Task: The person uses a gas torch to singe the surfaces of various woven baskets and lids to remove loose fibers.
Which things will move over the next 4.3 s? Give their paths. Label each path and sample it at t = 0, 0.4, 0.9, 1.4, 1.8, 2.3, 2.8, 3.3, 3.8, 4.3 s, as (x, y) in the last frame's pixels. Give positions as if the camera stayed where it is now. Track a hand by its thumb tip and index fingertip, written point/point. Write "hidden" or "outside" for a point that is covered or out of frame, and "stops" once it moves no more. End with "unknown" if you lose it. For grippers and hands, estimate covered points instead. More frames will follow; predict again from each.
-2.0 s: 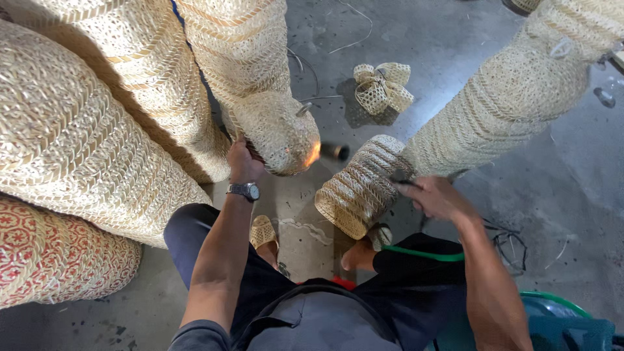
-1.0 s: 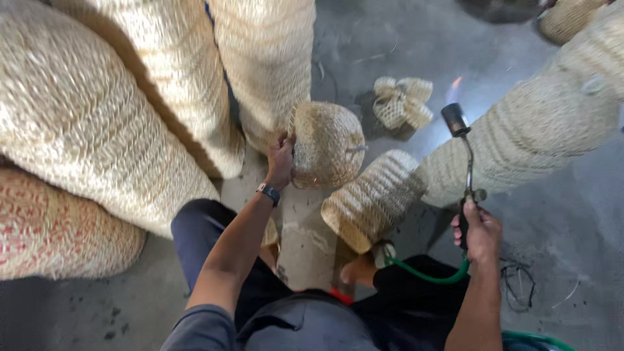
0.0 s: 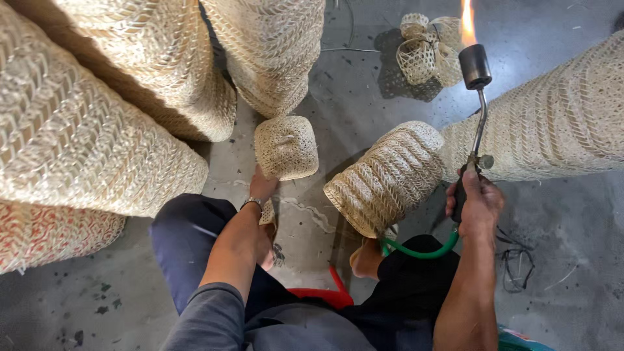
gas torch with green hose: (481, 127) (485, 123) (471, 117) (471, 111) (469, 114) (464, 114) (471, 119) (487, 139) (464, 173) (394, 209)
woven square lid with loop handle: (287, 147) (284, 142) (284, 146) (283, 151) (305, 125) (320, 138) stops
woven square lid with loop handle: hidden hidden hidden hidden hidden hidden (342, 204) (321, 215) (287, 152) (236, 93)
left hand: (275, 178)/(261, 164) (275, 164)/(260, 157) (290, 180)/(276, 158) (288, 175)/(256, 151) (306, 157)/(287, 136) (338, 177)/(324, 166) (346, 191)/(343, 193) (334, 202)/(326, 202) (306, 178)/(308, 168) (281, 167)/(283, 160)
right hand: (470, 170)/(460, 175) (471, 166)/(462, 169) (460, 160)/(450, 167) (458, 159)/(448, 167) (458, 162)/(448, 169) (452, 158)/(441, 177) (459, 165)/(446, 186) (473, 188)/(462, 207) (461, 223)/(456, 238) (425, 274)/(430, 249)

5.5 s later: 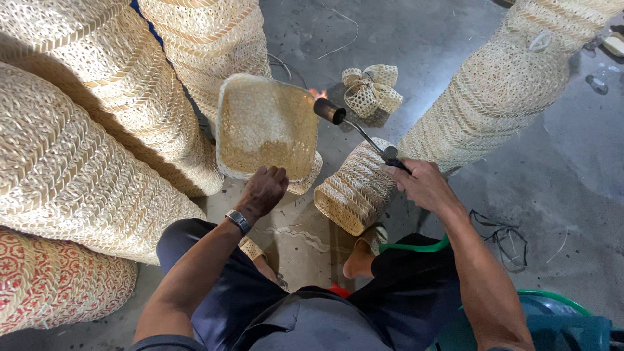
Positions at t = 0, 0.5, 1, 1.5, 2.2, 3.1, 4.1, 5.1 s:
gas torch with green hose: (364, 136) (344, 124) (379, 133) (378, 131) (375, 138) (318, 160) (324, 164) (349, 156)
woven square lid with loop handle: (267, 129) (287, 137) (286, 148) (321, 185) (329, 202) (284, 139) (239, 123) (264, 140)
left hand: (281, 186)/(280, 184) (295, 193)/(294, 191) (310, 194)/(313, 190) (334, 203)/(314, 171) (285, 197)/(293, 197) (259, 179)/(259, 162) (234, 173)/(225, 165) (229, 154)/(233, 152)
right hand: (386, 169)/(398, 185) (370, 160)/(370, 169) (368, 181)/(371, 191) (369, 181)/(377, 189) (386, 177)/(390, 186) (336, 189)/(346, 191) (345, 189)/(356, 188) (373, 185)/(381, 189)

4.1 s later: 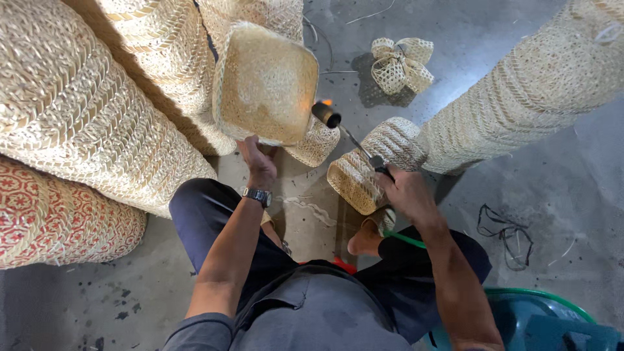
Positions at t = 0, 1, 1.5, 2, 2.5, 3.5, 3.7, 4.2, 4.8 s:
gas torch with green hose: (354, 142) (381, 137) (380, 128) (366, 138) (338, 137) (428, 151) (422, 154) (369, 163) (391, 154)
woven square lid with loop handle: (266, 86) (290, 109) (305, 125) (314, 124) (326, 123) (288, 143) (313, 149) (312, 146) (285, 135)
left hand: (255, 139)/(246, 130) (253, 119)/(256, 117) (265, 120)/(266, 121) (277, 122)/(276, 125) (286, 128)/(290, 125) (302, 124)/(313, 115) (319, 128)/(310, 135) (297, 142)/(300, 132) (247, 119)/(249, 125)
right hand: (374, 173)/(383, 173) (402, 172)/(408, 177) (396, 163)/(408, 177) (379, 169)/(386, 176) (358, 171)/(359, 170) (432, 189)/(431, 212) (427, 191)/(427, 215) (398, 193)/(394, 202) (421, 181)/(419, 197)

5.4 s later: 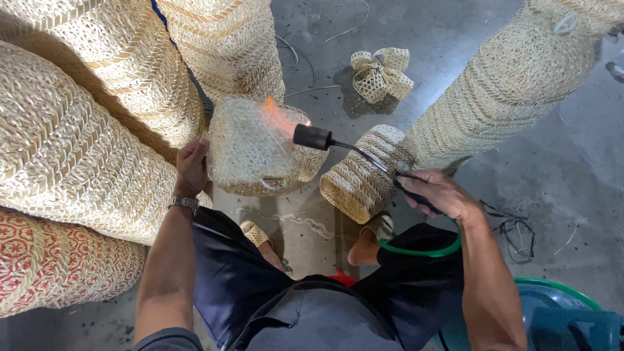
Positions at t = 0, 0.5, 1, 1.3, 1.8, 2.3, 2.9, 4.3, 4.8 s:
gas torch with green hose: (363, 156) (370, 159) (363, 163) (365, 161) (344, 157) (343, 166) (354, 153) (377, 145) (340, 170)
woven square lid with loop handle: (255, 145) (254, 134) (253, 126) (259, 128) (285, 139) (268, 135) (257, 122) (268, 125) (267, 122)
left hand: (201, 142)/(213, 147) (229, 156)/(219, 135) (209, 137)/(221, 141) (216, 138)/(225, 147) (249, 148)/(258, 150) (241, 151)/(251, 143) (224, 147)/(233, 138) (218, 128)/(228, 131) (240, 135)/(249, 126)
right hand: (404, 179)/(403, 192) (405, 184)/(404, 197) (397, 187)/(405, 206) (396, 184)/(398, 200) (377, 182)/(375, 192) (373, 195)/(370, 196) (384, 186)/(388, 199) (410, 172)/(414, 188) (377, 190)/(390, 206)

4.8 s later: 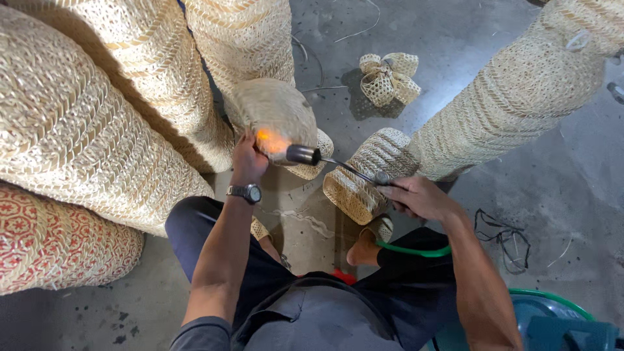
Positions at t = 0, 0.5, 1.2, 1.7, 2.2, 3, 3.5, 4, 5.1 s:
gas torch with green hose: (347, 169) (391, 136) (396, 106) (385, 109) (383, 102) (382, 106) (385, 118) (396, 154) (380, 156)
woven square lid with loop handle: (273, 119) (279, 128) (295, 133) (292, 139) stops
woven square lid: hidden hidden hidden hidden hidden (334, 193) (334, 199) (346, 197) (343, 214)
short stack of nested woven lids: (370, 175) (370, 175) (370, 175) (370, 175) (370, 175) (370, 175) (370, 175) (379, 179) (393, 170)
left hand: (247, 130)/(256, 121) (244, 143)/(252, 138) (279, 161)/(281, 156) (291, 154)/(272, 162) (299, 166)/(302, 173) (337, 183)/(331, 190) (341, 182)/(336, 187) (358, 180)/(361, 184) (347, 191)/(351, 197)
right hand: (383, 190)/(394, 206) (413, 166)/(415, 184) (406, 138)/(403, 149) (395, 137)/(393, 151) (391, 128)/(390, 144) (389, 133)/(392, 148) (386, 152)/(397, 153) (386, 184)/(405, 182) (376, 189)/(395, 185)

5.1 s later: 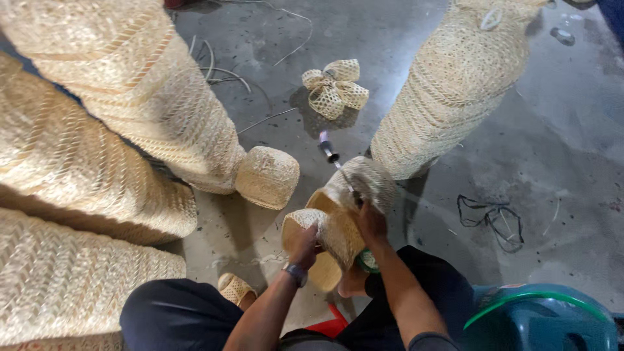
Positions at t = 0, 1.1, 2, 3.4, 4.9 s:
gas torch with green hose: (343, 175) (340, 163) (332, 181) (346, 156) (295, 206)
woven square lid: (318, 247) (298, 212) (252, 183) (271, 189) (269, 176)
short stack of nested woven lids: (355, 193) (286, 329) stops
left hand: (316, 223)/(323, 226) (274, 259)/(238, 227) (244, 229)/(227, 208) (275, 235)/(270, 227) (248, 224)/(253, 208)
right hand: (347, 211)/(366, 201) (346, 218)/(356, 221) (353, 226)/(361, 215) (334, 211)/(351, 218) (322, 243)/(330, 230)

